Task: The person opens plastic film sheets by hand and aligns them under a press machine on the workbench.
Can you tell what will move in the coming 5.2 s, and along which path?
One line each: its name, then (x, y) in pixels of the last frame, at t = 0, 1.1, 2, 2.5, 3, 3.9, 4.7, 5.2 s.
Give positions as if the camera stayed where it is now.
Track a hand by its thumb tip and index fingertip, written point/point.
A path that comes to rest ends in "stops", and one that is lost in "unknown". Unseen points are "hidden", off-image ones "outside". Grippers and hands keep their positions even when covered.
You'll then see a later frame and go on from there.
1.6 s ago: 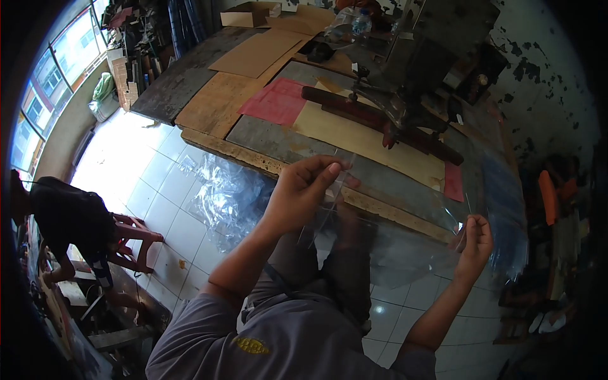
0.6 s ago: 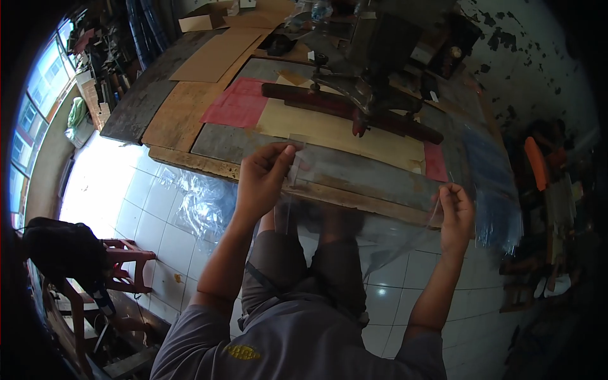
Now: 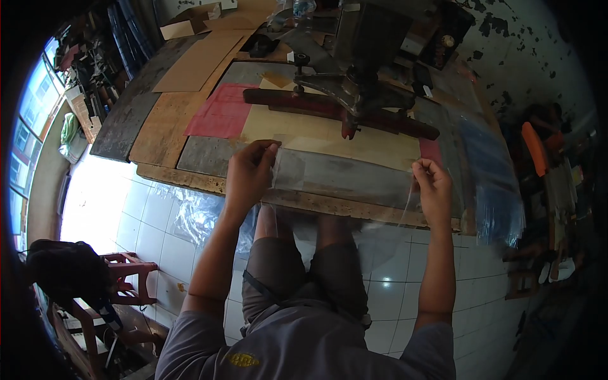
clear plastic film sheet: (340, 201) (339, 188) (344, 182) (345, 183) (342, 184) (344, 184) stops
left hand: (275, 147)/(276, 146) (289, 125)/(287, 121) (292, 121)/(291, 117) (291, 120)/(291, 116) (291, 122)/(292, 116) (293, 120)/(292, 115) (290, 126)/(291, 118) (291, 144)/(294, 133)
right hand: (415, 163)/(412, 168) (403, 149)/(398, 143) (406, 146)/(401, 138) (408, 144)/(402, 135) (406, 145)/(399, 137) (408, 143)/(401, 134) (412, 152)/(407, 145) (421, 175)/(414, 163)

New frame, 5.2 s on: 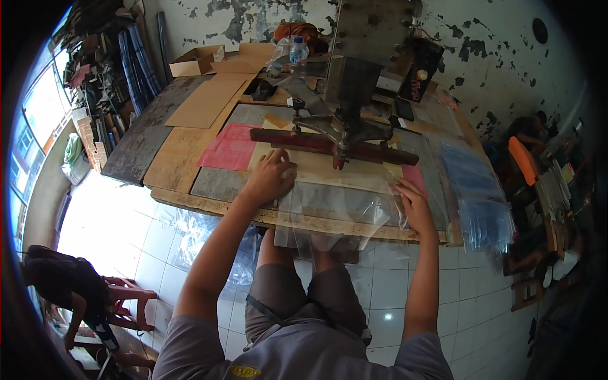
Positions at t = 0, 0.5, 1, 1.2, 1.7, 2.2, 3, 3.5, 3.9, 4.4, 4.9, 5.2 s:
left hand: (291, 174)/(293, 166) (261, 215)/(264, 198) (273, 227)/(257, 218) (274, 228)/(256, 219) (257, 231)/(254, 218) (293, 174)/(299, 158) stops
right hand: (403, 195)/(396, 186) (417, 226)/(415, 218) (410, 243)/(416, 226) (409, 244)/(416, 227) (425, 237)/(421, 226) (386, 177)/(383, 169) stops

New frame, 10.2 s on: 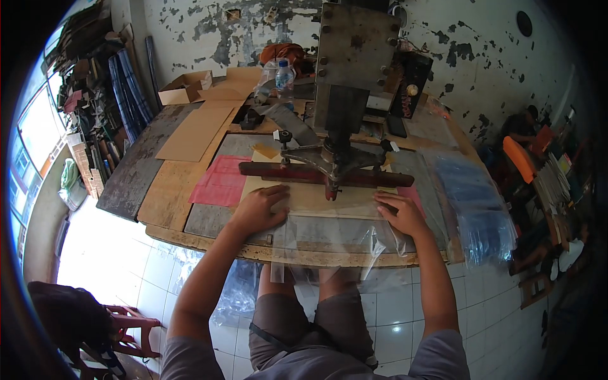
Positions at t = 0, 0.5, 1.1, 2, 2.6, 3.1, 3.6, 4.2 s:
left hand: (285, 211)/(288, 193) (285, 212)/(288, 193) (285, 212)/(286, 196) (285, 211)/(287, 193) (284, 212)/(286, 195) (285, 212)/(287, 194) (287, 211)/(288, 196) (247, 262)/(238, 244)
right hand: (380, 209)/(377, 199) (381, 209)/(378, 199) (380, 210)/(377, 199) (381, 208)/(378, 198) (380, 210)/(378, 199) (380, 209)/(377, 198) (381, 210)/(380, 198) (417, 254)/(415, 244)

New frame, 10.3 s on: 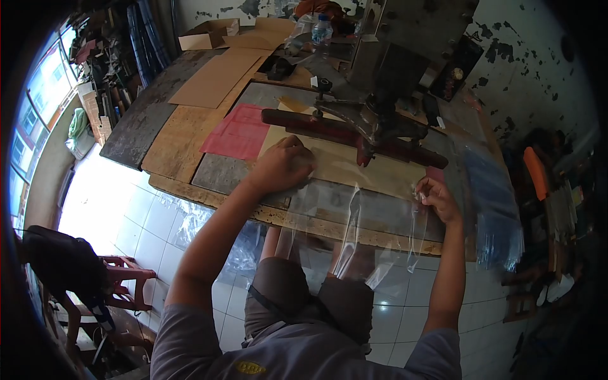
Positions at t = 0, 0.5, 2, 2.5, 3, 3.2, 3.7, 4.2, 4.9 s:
clear plastic film sheet: (353, 217) (369, 229) (351, 228) stops
left hand: (310, 168)/(310, 154) (312, 202)/(312, 174) (301, 188)/(292, 159) (298, 186)/(299, 177) (292, 184)/(288, 167) (293, 186)/(290, 172) (294, 185)/(294, 167) (296, 186)/(296, 178) (290, 177)/(291, 182)
right hand: (424, 201)/(418, 191) (445, 213)/(446, 203) (420, 211)/(423, 194) (421, 206)/(424, 193) (419, 205)/(420, 194) (419, 205)/(420, 194) (419, 205)/(420, 194) (422, 206)/(421, 197) (425, 206)/(423, 199)

